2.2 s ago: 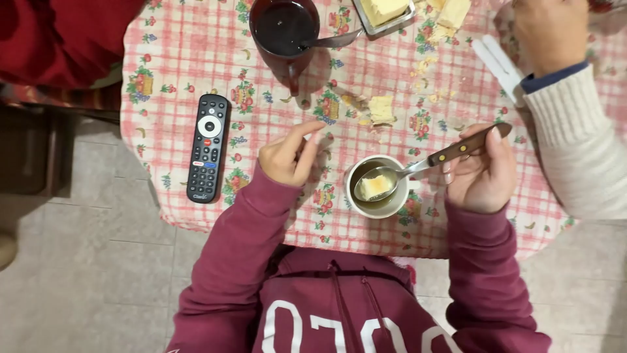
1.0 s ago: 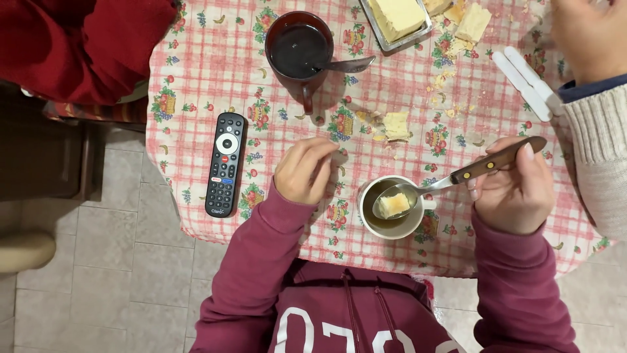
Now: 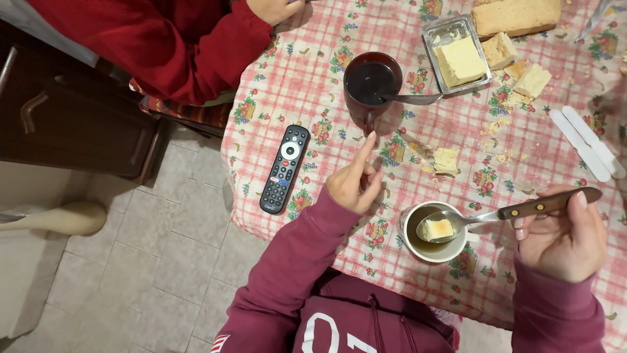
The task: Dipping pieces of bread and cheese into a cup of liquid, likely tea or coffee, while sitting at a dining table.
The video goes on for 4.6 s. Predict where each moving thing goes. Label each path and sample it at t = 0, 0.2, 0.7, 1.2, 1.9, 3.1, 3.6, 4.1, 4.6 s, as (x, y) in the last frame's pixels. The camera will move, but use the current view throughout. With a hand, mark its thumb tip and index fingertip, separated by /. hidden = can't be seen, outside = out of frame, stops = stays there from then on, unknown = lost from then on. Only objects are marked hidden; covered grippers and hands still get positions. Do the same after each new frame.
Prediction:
wooden-handled spoon: (505, 213) (505, 213) (498, 213) (497, 212) (526, 214) hidden hidden (533, 181) (492, 197)
small bite of buttered bread: (439, 228) (439, 229) (433, 229) (432, 229) (448, 239) hidden hidden hidden hidden
left hand: (378, 171)/(370, 134) (377, 173)/(370, 136) (387, 181)/(385, 145) (382, 177)/(388, 162) (393, 184)/(385, 155) (398, 193)/(388, 140) (397, 192)/(390, 143) (369, 213)/(364, 165) (388, 250)/(384, 167)
right hand: (584, 205)/(550, 209) (586, 207)/(549, 209) (577, 206)/(543, 210) (572, 203)/(540, 207) (621, 195)/(582, 198) outside outside outside/(583, 151) (542, 193)/(512, 184)

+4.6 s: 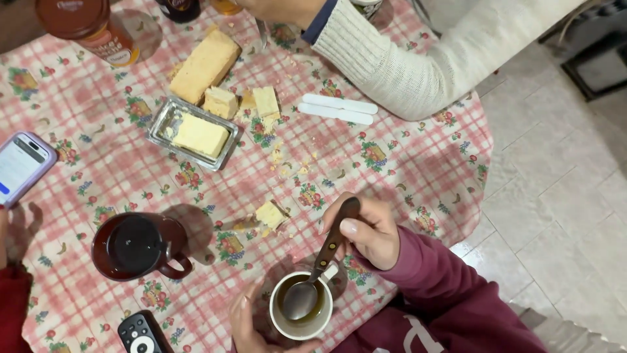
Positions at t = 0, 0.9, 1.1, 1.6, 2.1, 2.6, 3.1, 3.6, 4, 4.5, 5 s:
wooden-handled spoon: (323, 261) (328, 291) (326, 280) (322, 275) stops
square piece of buttered bread: (270, 216) (270, 216) (270, 216) (270, 216) (270, 216) (283, 211) (276, 215) (270, 215) (270, 216) (268, 216) (271, 209)
left hand: (317, 336)/(240, 298) (1, 242)/outside (1, 236)/(2, 229) outside/(198, 345) (269, 227)/(272, 212) (285, 231)/(259, 205) (272, 229)/(242, 207) (274, 226)/(231, 204) (272, 226)/(231, 204) (278, 238)/(243, 224) (205, 274)/(188, 262)
right hand: (347, 221)/(329, 224) (327, 298)/(313, 287) (326, 289)/(313, 277) (350, 199)/(320, 221) (289, 212)/(276, 196) (293, 211)/(287, 200) (287, 222)/(278, 209) (282, 223)/(275, 211) (283, 225)/(280, 215) (280, 221)/(281, 213) (284, 214)/(289, 206)

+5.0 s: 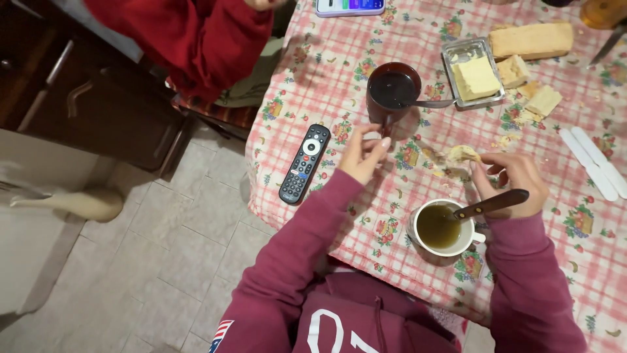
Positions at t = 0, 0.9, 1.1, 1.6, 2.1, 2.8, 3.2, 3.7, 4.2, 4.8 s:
square piece of buttered bread: (462, 154) (452, 157) (449, 164) (446, 163) (450, 159) (445, 158) (450, 160) (569, 164) (454, 219) (435, 216)
dark red mug: (393, 92) (383, 83) (379, 82) (374, 80) (381, 74) stops
left hand: (385, 142)/(378, 129) (372, 120)/(382, 127) (368, 118)/(377, 125) (364, 118)/(374, 122) (366, 142)/(358, 121) (440, 163)/(444, 132) (448, 172)/(439, 120) (386, 195)/(396, 173) (456, 162)/(467, 159) (464, 182)/(486, 190)
right hand: (473, 163)/(485, 161) (467, 164)/(477, 162) (462, 171)/(472, 166) (465, 172)/(470, 164) (466, 169)/(475, 161) (461, 173)/(469, 160) (461, 169)/(471, 158) (583, 179)/(597, 178) (468, 230)/(476, 218) (451, 225)/(452, 213)

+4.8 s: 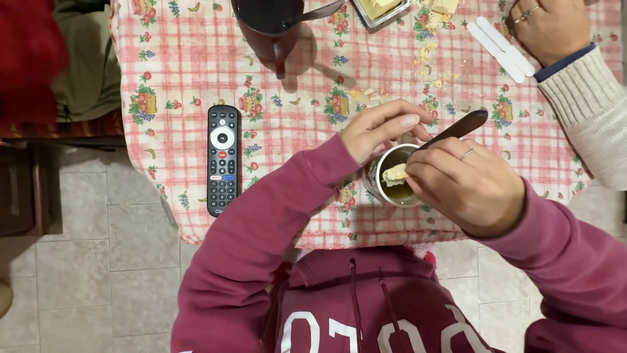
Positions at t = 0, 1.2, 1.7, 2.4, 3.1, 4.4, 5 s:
wooden-handled spoon: (451, 133) (451, 133) (451, 133) (451, 133) (451, 133) (457, 150) (476, 157)
square piece of buttered bread: (395, 175) (391, 174) (415, 171) (404, 181) (426, 173) (430, 174) (420, 159)
left hand: (406, 119)/(428, 119) (409, 119)/(429, 122) (407, 117)/(426, 122) (410, 121)/(429, 126) (411, 121)/(431, 125) (425, 174)/(425, 154) (414, 159)/(412, 142)
right hand: (414, 178)/(413, 165) (409, 180)/(407, 168) (435, 176)/(438, 161) (420, 184)/(423, 171) (444, 178)/(453, 158) (472, 140)/(466, 133) (534, 134)/(530, 135)

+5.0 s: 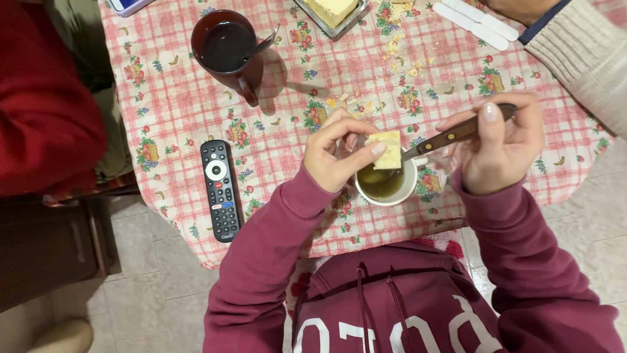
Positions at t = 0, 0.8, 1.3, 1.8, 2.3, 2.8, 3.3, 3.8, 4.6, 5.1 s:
wooden-handled spoon: (441, 139) (434, 140) (443, 144) (446, 147) (457, 141) (491, 124) (534, 123) (494, 121) (455, 120) (410, 148)
square piece of buttered bread: (385, 150) (380, 145) (377, 148) (375, 150) (373, 150) (369, 149) (362, 146) (356, 140) (350, 138) (354, 152)
left hand: (379, 151)/(375, 135) (373, 145)/(370, 132) (370, 148)/(369, 136) (366, 148)/(367, 137) (364, 149)/(365, 141) (360, 145)/(359, 143) (357, 143)/(354, 135) (350, 137)/(347, 127) (343, 136)/(341, 125) (345, 151)/(342, 138)
right hand: (491, 108)/(490, 109) (502, 98)/(491, 104) (512, 101)/(497, 110) (516, 106)/(499, 114) (535, 88)/(515, 90) (596, 27)/(545, 46) outside outside (554, 59)/(529, 53) (439, 127)/(436, 104)

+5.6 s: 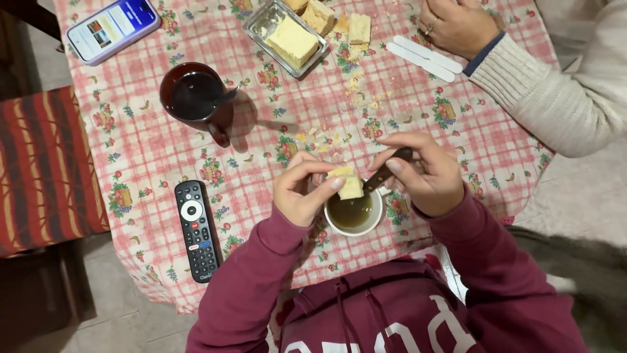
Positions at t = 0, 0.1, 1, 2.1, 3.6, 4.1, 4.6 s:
wooden-handled spoon: (380, 176) (377, 176) (364, 154) stops
square piece of buttered bread: (346, 182) (347, 182) (347, 183) (342, 190) (328, 170) (320, 163) (313, 161)
left hand: (339, 183)/(336, 169) (340, 183)/(336, 168) (339, 181)/(338, 167) (334, 188)/(334, 175) (319, 166)/(319, 158) (312, 162)/(315, 153) (303, 164)/(303, 154)
right hand: (393, 160)/(388, 139) (389, 161)/(384, 137) (457, 230)/(430, 243) (619, 136)/(543, 171) (523, 76)/(510, 61) (442, 19)/(432, 12) (515, 243)/(495, 224)

